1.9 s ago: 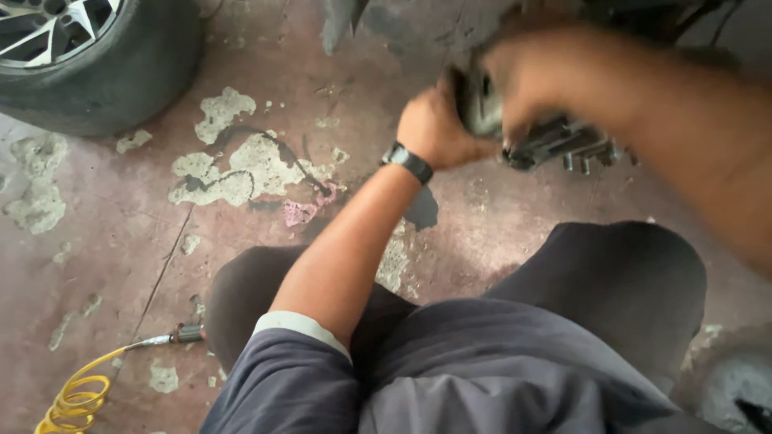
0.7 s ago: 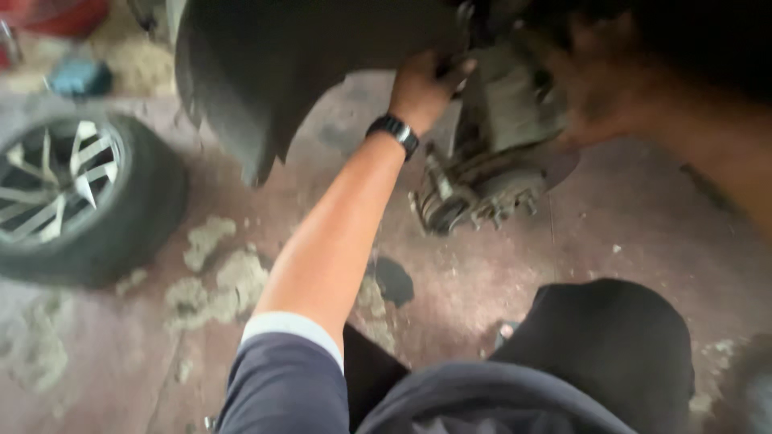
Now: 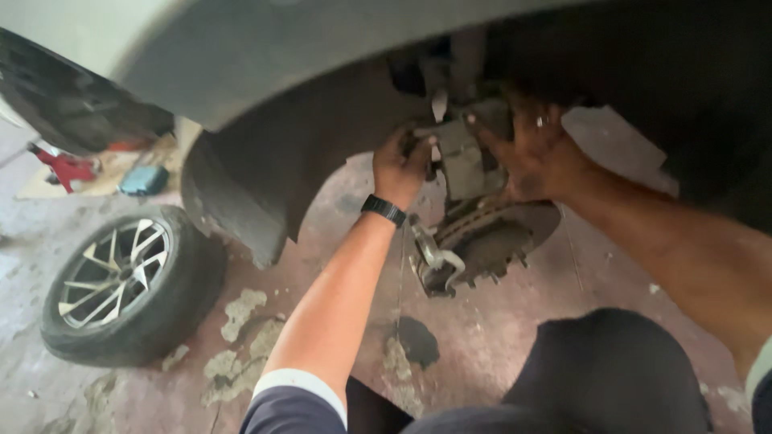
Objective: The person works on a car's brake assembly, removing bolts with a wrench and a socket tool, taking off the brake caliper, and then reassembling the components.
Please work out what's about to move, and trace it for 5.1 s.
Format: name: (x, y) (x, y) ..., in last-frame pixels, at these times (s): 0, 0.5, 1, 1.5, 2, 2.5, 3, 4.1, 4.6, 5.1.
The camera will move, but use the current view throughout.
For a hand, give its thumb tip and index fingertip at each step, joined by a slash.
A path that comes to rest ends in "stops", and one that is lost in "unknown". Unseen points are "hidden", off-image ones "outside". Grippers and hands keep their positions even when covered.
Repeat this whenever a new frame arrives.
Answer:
grey metal brake caliper: (468, 157) (479, 164) (480, 170) (479, 157) (474, 159) (466, 155) stops
left hand: (436, 138)/(428, 123) (432, 141)/(422, 129) (429, 149)/(418, 140) (430, 157)/(434, 172) (445, 183)/(431, 175) (395, 215)/(404, 225) (407, 201)/(413, 211) (414, 200)/(413, 208) (414, 199)/(418, 203) (410, 204)/(415, 208)
right hand: (490, 207)/(477, 121) (511, 208)/(488, 123) (506, 193)/(504, 126) (506, 191)/(540, 138) (517, 178)/(551, 148) (476, 294)/(479, 273) (461, 344)/(454, 331) (469, 353)/(466, 340) (467, 350)/(465, 342) (391, 218)/(407, 206)

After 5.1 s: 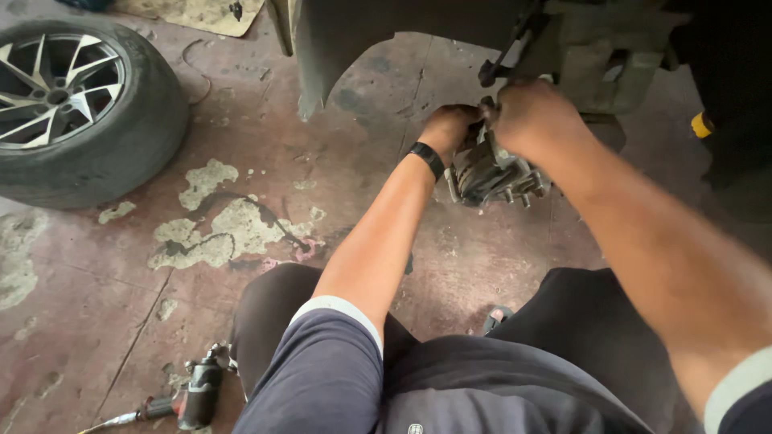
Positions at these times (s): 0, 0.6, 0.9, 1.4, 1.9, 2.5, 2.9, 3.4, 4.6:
left hand: (480, 109)/(483, 116) (488, 85)/(481, 105) (488, 78)/(479, 102) (494, 119)/(489, 126) (491, 113)/(485, 118) (483, 108)/(486, 107) (486, 111)/(483, 123) (482, 106)/(478, 118) (491, 13)/(493, 43)
right hand: (487, 108)/(506, 101) (492, 97)/(501, 96) (497, 94)/(506, 91) (496, 109)/(517, 105) (493, 103)/(515, 90) (486, 100)/(513, 85) (499, 116)/(515, 111) (492, 111)/(513, 109) (501, 17)/(502, 32)

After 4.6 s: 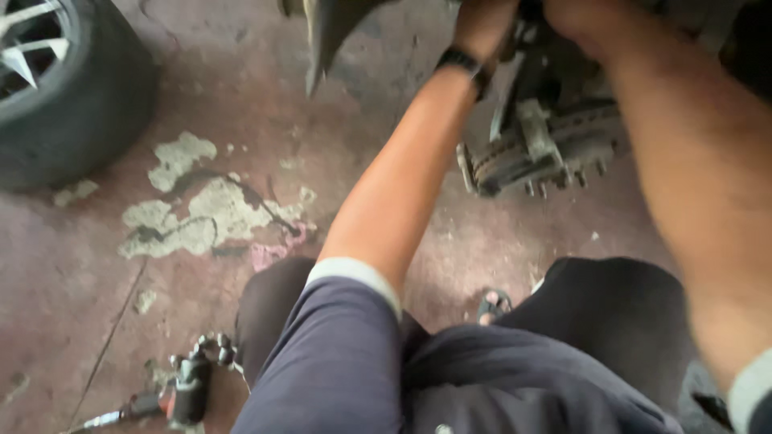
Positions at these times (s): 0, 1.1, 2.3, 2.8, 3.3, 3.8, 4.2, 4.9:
silver guide pin with rubber boot: hidden (703, 126) (595, 237) (524, 227) (493, 173) (449, 167) (455, 165) (452, 143)
dark guide pin with rubber boot: hidden (709, 189) (606, 249) (558, 250) (531, 195) (507, 82) (488, 88) (485, 77)
left hand: outside/(514, 21) (666, 157)/(639, 147) (603, 265)/(592, 256) (533, 234)/(527, 232) (496, 183)/(491, 173) (448, 171)/(446, 164) (455, 169)/(461, 168) (457, 155)/(450, 152)
right hand: outside/(530, 10) (734, 222)/(691, 157) (589, 261)/(585, 239) (536, 262)/(551, 239) (520, 204)/(520, 193) (493, 95)/(514, 93) (482, 105)/(493, 97) (483, 95)/(501, 79)

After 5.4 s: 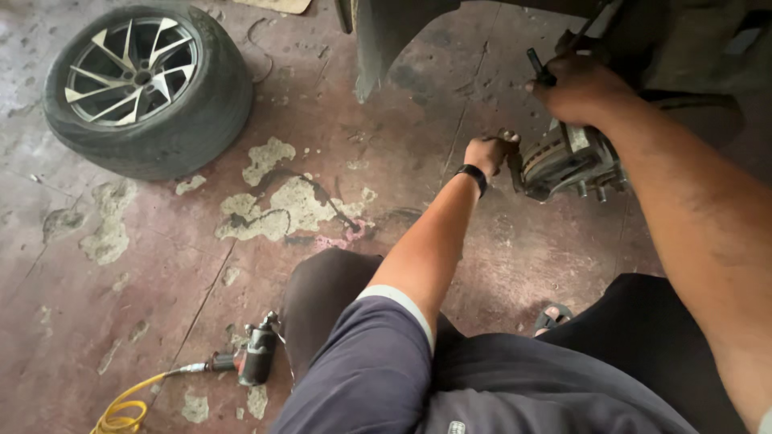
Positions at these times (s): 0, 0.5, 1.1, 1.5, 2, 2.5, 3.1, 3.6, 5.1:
silver guide pin with rubber boot: (510, 143) (511, 143) (425, 71) (510, 62) (648, 123) (733, 180) (740, 182) (713, 145) (500, 141)
dark guide pin with rubber boot: (540, 69) (538, 70) (544, 64) (568, 26) (699, 166) (762, 199) (747, 197) (754, 195) (541, 268)
left hand: (512, 134)/(511, 150) (513, 133)/(516, 144) (417, 65)/(427, 71) (494, 56)/(497, 48) (636, 145)/(610, 127) (731, 216)/(694, 189) (743, 223)/(701, 191) (693, 175)/(669, 153) (491, 126)/(499, 122)
right hand: (529, 84)/(553, 72) (526, 85)/(550, 76) (532, 89)/(552, 76) (548, 50)/(566, 42) (704, 187)/(710, 170) outside/(758, 202) (765, 230)/(735, 201) (764, 219)/(736, 217) (548, 272)/(548, 257)

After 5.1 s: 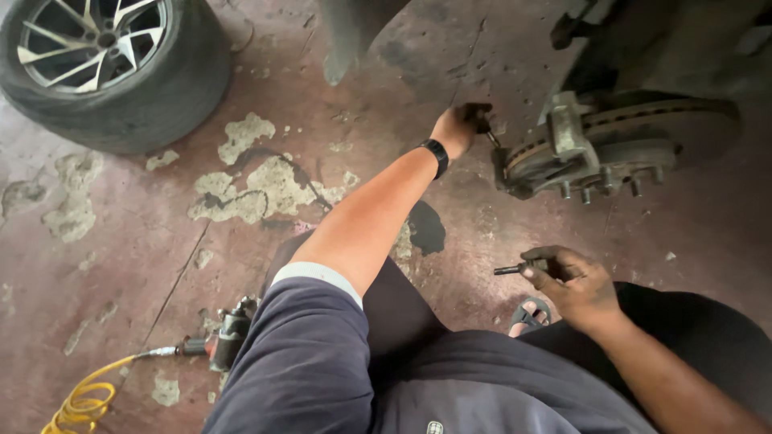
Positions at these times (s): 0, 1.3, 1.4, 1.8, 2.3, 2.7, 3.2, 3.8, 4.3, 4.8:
silver guide pin with rubber boot: (487, 130) (495, 138) (496, 138) (488, 119) (518, 101) (512, 101) (515, 95) (513, 118) (497, 138) hidden
dark guide pin with rubber boot: (521, 268) (529, 256) (531, 249) (541, 239) (560, 19) (545, 28) (551, 56) (554, 83) stops
left hand: (479, 114)/(488, 110) (502, 140)/(500, 140) (503, 140)/(500, 140) (499, 120)/(494, 118) (517, 101)/(531, 88) (513, 100)/(526, 87) (508, 98)/(525, 78) (526, 127)/(532, 111) (525, 160)/(516, 127) (542, 173)/(528, 161)
right hand: (528, 273)/(529, 256) (535, 263)/(545, 245) (537, 259)/(555, 244) (547, 248)/(565, 231) (547, 20)/outside (544, 52)/(560, 29) (541, 64)/(549, 60) (570, 176)/(590, 171) (555, 184)/(601, 173) (554, 185)/(569, 191)

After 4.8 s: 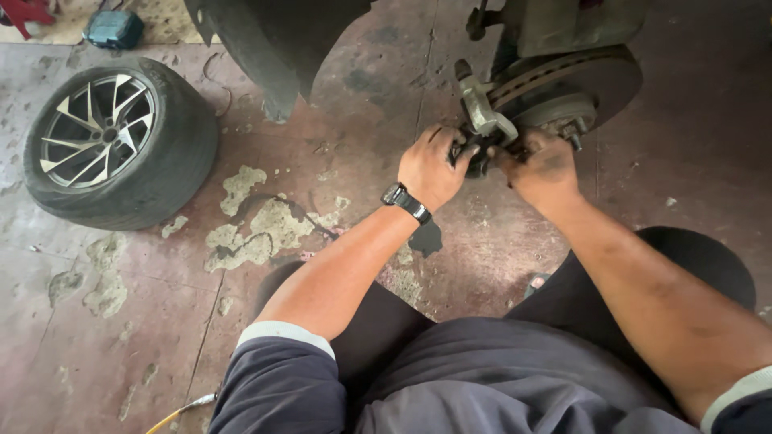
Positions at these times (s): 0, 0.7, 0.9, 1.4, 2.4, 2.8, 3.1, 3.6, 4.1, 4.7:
left hand: (473, 149)/(458, 141) (469, 149)/(458, 140) (469, 153)/(459, 129) (477, 147)/(467, 139) (469, 161)/(446, 150) (468, 163)/(442, 154) (462, 166)/(443, 154) (465, 161)/(446, 160) (468, 166)/(452, 167) (471, 161)/(449, 158)
right hand: (491, 156)/(508, 158) (489, 151)/(503, 147) (490, 156)/(504, 148) (486, 148)/(498, 146) (475, 184)/(487, 176) (475, 177)/(481, 172) (475, 177)/(475, 173) (473, 170)/(470, 170) (482, 168)/(478, 173) (482, 166)/(475, 168)

